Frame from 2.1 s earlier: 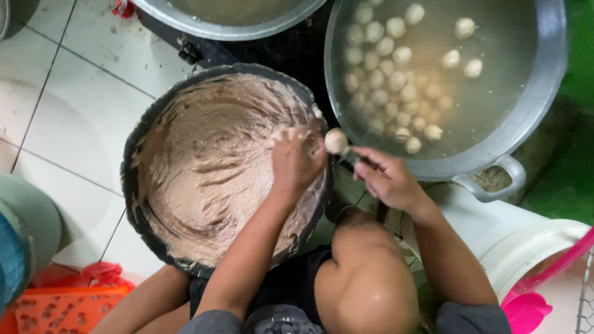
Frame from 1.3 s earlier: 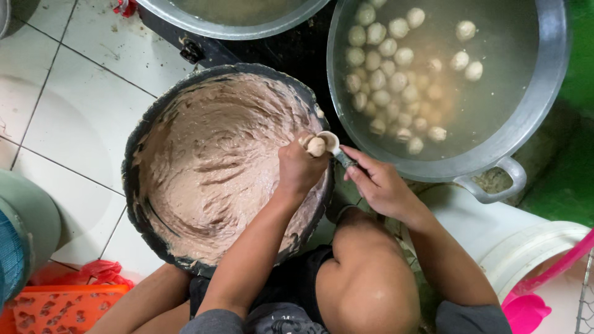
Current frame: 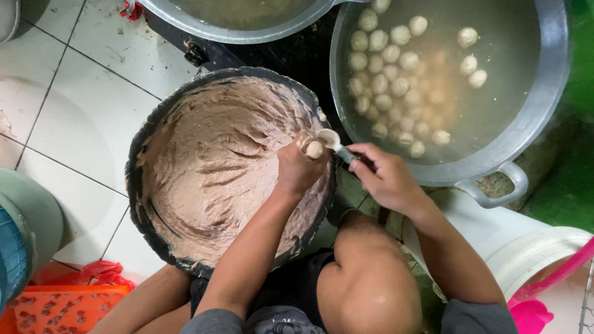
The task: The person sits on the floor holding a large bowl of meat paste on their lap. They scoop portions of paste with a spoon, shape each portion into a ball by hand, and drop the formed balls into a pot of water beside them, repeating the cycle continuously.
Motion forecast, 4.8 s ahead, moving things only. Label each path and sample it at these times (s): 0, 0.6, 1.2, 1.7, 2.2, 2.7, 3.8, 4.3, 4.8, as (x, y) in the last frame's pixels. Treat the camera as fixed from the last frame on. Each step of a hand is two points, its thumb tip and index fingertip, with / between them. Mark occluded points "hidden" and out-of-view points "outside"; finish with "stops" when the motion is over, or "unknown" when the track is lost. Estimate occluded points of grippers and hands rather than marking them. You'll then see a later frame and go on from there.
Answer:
small metal spoon with dark handle: (341, 150) (397, 78) (328, 149) (389, 75) (328, 148) (387, 64) (362, 71) outside hidden
pale meatball: (314, 149) (388, 61) hidden hidden hidden hidden hidden hidden hidden
pale meatball: hidden hidden (313, 139) (372, 63) hidden hidden hidden hidden hidden
pale meatball: hidden hidden hidden hidden (314, 138) (373, 53) hidden hidden hidden
left hand: (327, 144)/(318, 142) (318, 137)/(305, 139) (322, 140)/(317, 137) (317, 135)/(309, 134) (325, 141)/(320, 135) (317, 134)/(309, 143) (286, 160)/(257, 146) (284, 159)/(254, 135) (292, 160)/(266, 136)
right hand: (355, 164)/(351, 151) (400, 95)/(400, 83) (342, 163)/(332, 145) (391, 91)/(396, 63) (344, 161)/(332, 144) (388, 86)/(390, 63) (365, 90)/(371, 63) outside/(551, 333) unknown

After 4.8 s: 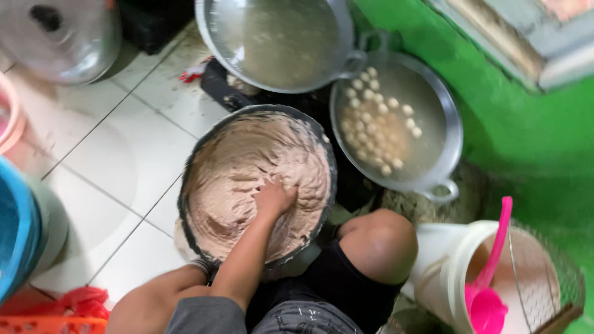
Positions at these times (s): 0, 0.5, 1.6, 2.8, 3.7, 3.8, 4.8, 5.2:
wire skimmer with wooden handle: (557, 297) hidden outside outside outside outside (560, 306) (530, 330)
left hand: (300, 185)/(278, 171) (297, 187)/(276, 171) (287, 181)/(276, 171) (291, 182)/(279, 171) (293, 184)/(281, 172) (293, 183)/(282, 172) (296, 190)/(275, 170) (299, 179)/(267, 161)

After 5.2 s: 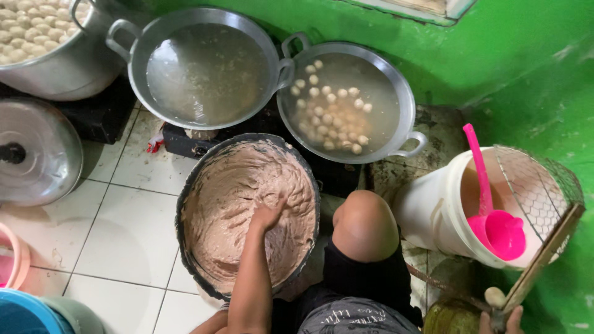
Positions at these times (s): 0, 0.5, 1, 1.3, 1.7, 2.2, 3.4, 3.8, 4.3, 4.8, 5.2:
small metal spoon with dark handle: (497, 308) (490, 217) (375, 119) (339, 130) (306, 166) (314, 125) (307, 161) (303, 156) (316, 117) (303, 161) (317, 119)
wire skimmer with wooden handle: (552, 227) (535, 211) stops
pale meatball: hidden hidden hidden hidden (292, 174) (303, 123) hidden hidden hidden hidden hidden
pale meatball: hidden hidden hidden hidden hidden hidden (290, 173) (292, 153) (306, 110) hidden hidden
pale meatball: hidden hidden hidden hidden hidden hidden hidden hidden hidden (291, 159) (306, 115)
left hand: (288, 187)/(255, 185) (234, 186)/(231, 192) (280, 171)/(260, 176) (297, 164)/(295, 175) (300, 171)/(292, 171) (295, 168)/(286, 170) (296, 166)/(290, 169) (295, 173)/(288, 174) (295, 164)/(291, 168) stops
right hand: (482, 295)/(507, 293) (475, 211)/(487, 217) (374, 123)/(379, 115) (344, 140)/(344, 136) (317, 171)/(307, 163) (321, 132)/(315, 121) (320, 160)/(311, 157) (316, 157)/(307, 158) (321, 128)/(318, 126) (315, 162)/(306, 162) (322, 129)/(317, 119)

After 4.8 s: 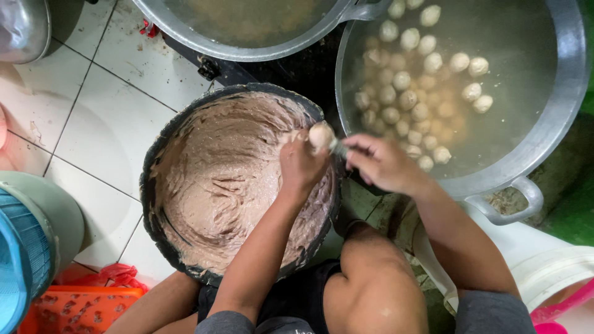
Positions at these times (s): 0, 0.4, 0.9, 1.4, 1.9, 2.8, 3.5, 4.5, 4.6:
small metal spoon with dark handle: (336, 146) (387, 85) (334, 151) (381, 91) (341, 177) (358, 178) (454, 147) (464, 125) (466, 127)
pale meatball: (320, 135) (373, 71) hidden hidden hidden hidden hidden hidden hidden
pale meatball: hidden hidden (319, 142) (361, 79) hidden hidden hidden hidden hidden
pale meatball: hidden hidden hidden hidden hidden (325, 175) (440, 131) hidden hidden
left hand: (323, 144)/(316, 141) (323, 142)/(314, 144) (326, 146)/(322, 139) (323, 146)/(314, 148) (334, 165)/(326, 163) (338, 172)/(326, 171) (331, 166)/(320, 168) (325, 135)/(301, 112) (328, 141)/(311, 128)
right hand: (351, 156)/(340, 146) (387, 106)/(387, 84) (350, 161)/(336, 147) (385, 111)/(384, 93) (355, 187)/(346, 173) (370, 195)/(366, 177) (453, 157)/(461, 136) (456, 140)/(471, 117) (462, 141)/(479, 121)

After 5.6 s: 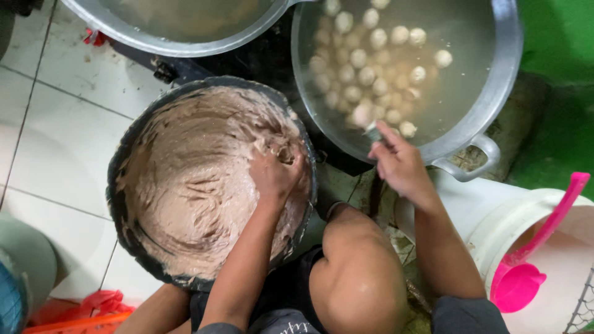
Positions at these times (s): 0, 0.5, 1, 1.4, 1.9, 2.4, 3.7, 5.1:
small metal spoon with dark handle: (371, 130) (361, 136) (322, 154) (410, 79) (320, 153) (399, 86) (391, 94) (321, 151)
pale meatball: hidden (297, 156) (310, 144) (401, 64) hidden hidden hidden hidden
pale meatball: hidden hidden hidden hidden (300, 150) (390, 72) hidden hidden
left hand: (299, 151)/(284, 146) (308, 148)/(301, 151) (305, 155)/(292, 150) (294, 156)/(272, 147) (308, 146)/(300, 147) (298, 143)/(287, 138) (302, 142)/(294, 143) (310, 144)/(302, 145)
right hand: (377, 148)/(376, 126) (369, 153)/(365, 134) (338, 164)/(327, 151) (410, 93)/(418, 73) (331, 165)/(323, 146) (400, 106)/(403, 82) (387, 118)/(386, 100) (332, 164)/(322, 143)

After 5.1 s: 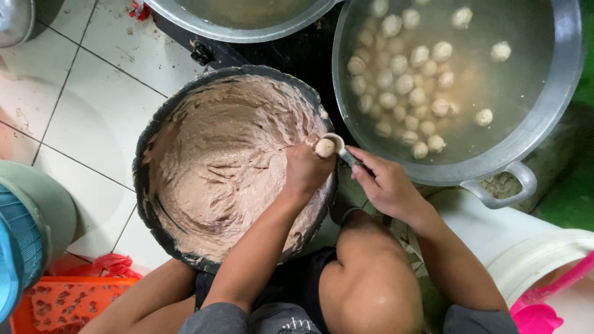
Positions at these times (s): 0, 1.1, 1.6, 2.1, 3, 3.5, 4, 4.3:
small metal spoon with dark handle: (345, 154) (350, 145) (371, 112) (346, 140) (387, 103) (343, 142) (381, 108) (338, 157)
pale meatball: hidden (315, 146) (360, 98) hidden hidden hidden hidden hidden
left hand: (335, 145)/(327, 145) (330, 141)/(317, 143) (320, 141)/(306, 137) (328, 140)/(321, 139) (325, 139)/(317, 141) (326, 144)/(317, 142) (323, 141)/(315, 143) (331, 148)/(324, 148)
right hand: (355, 169)/(347, 147) (369, 155)/(364, 143) (381, 130)/(378, 115) (363, 151)/(356, 136) (392, 124)/(387, 107) (357, 155)/(350, 138) (384, 129)/(382, 109) (349, 171)/(343, 151)

